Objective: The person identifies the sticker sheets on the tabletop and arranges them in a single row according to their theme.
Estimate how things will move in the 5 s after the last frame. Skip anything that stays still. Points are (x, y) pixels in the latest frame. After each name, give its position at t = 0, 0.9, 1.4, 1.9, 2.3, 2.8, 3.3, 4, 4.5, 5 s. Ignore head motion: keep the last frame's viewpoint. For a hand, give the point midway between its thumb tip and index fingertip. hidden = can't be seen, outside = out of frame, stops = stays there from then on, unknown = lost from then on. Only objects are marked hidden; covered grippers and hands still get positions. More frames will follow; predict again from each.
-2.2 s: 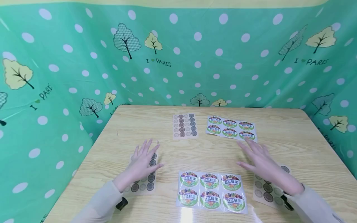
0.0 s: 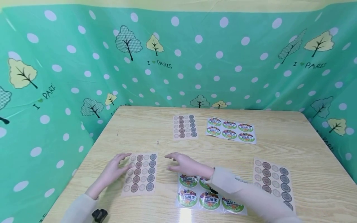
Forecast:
brown sheet of round stickers: (140, 173) (140, 173) (140, 173) (140, 173) (140, 173) (139, 173) (138, 172) (136, 165) (133, 160) (133, 157)
left hand: (127, 160) (124, 165) (124, 167) (125, 168) (126, 167) (122, 163) (124, 161) (123, 155) (120, 151) (120, 148)
right hand: (163, 163) (152, 167) (150, 169) (148, 171) (147, 171) (150, 171) (150, 170) (151, 161) (148, 156) (146, 153)

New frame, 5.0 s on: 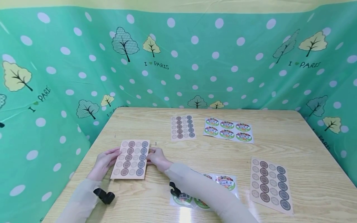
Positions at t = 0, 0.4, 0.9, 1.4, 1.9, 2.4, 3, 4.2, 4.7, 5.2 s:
left hand: (117, 150) (115, 149) (114, 149) (115, 148) (116, 150) (117, 150) (116, 150) (132, 141) (143, 139) (155, 137)
right hand: (144, 154) (143, 153) (142, 151) (142, 149) (141, 150) (141, 150) (140, 151) (153, 148) (164, 144) (174, 141)

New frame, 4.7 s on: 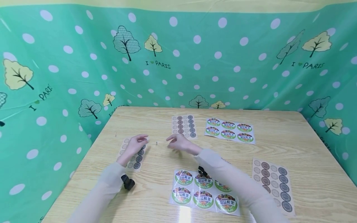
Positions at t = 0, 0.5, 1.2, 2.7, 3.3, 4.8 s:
left hand: (144, 139) (156, 137) (166, 133) (169, 128) stops
right hand: (165, 145) (175, 142) (184, 135) (192, 128) (191, 129) (194, 125)

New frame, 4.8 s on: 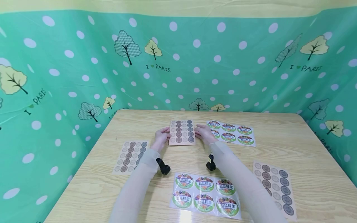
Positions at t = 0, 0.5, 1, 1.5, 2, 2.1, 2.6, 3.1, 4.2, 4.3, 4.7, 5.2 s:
brown sheet of round stickers: (182, 132) (183, 132) (182, 135) (179, 140) (175, 145) (174, 146) (168, 150) (163, 155) (160, 158) stops
left hand: (169, 131) (169, 133) (167, 135) (164, 139) (159, 144) (158, 145) (152, 149) (146, 154) stops
right hand: (194, 128) (194, 130) (193, 134) (191, 138) (187, 143) (186, 144) (180, 149) (174, 153) (171, 155) (171, 155) (171, 154) (174, 153)

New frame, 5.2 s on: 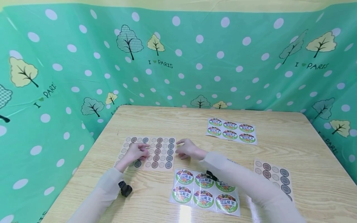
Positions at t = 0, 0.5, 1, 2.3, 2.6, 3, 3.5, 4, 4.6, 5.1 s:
left hand: (146, 151) (154, 150) (166, 149) (214, 153) (225, 155) (241, 160) (256, 164) stops
right hand: (174, 149) (182, 150) (193, 152) (243, 158) (253, 161) (268, 165) (280, 170) (287, 173) (286, 176) (285, 178)

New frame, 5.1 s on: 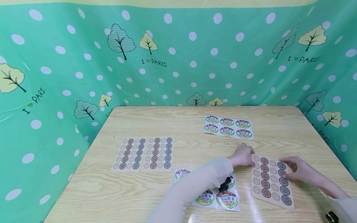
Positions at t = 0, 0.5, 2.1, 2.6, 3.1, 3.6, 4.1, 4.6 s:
brown sheet of round stickers: (271, 180) (271, 179) (269, 180) (263, 176) (250, 170) (236, 165) (222, 161) (212, 157)
left hand: (255, 160) (254, 162) (253, 157) (244, 153) (232, 149) (218, 146) (205, 143) (196, 140)
right hand: (282, 171) (282, 170) (279, 161) (269, 157) (255, 152) (241, 147) (228, 144) (218, 140)

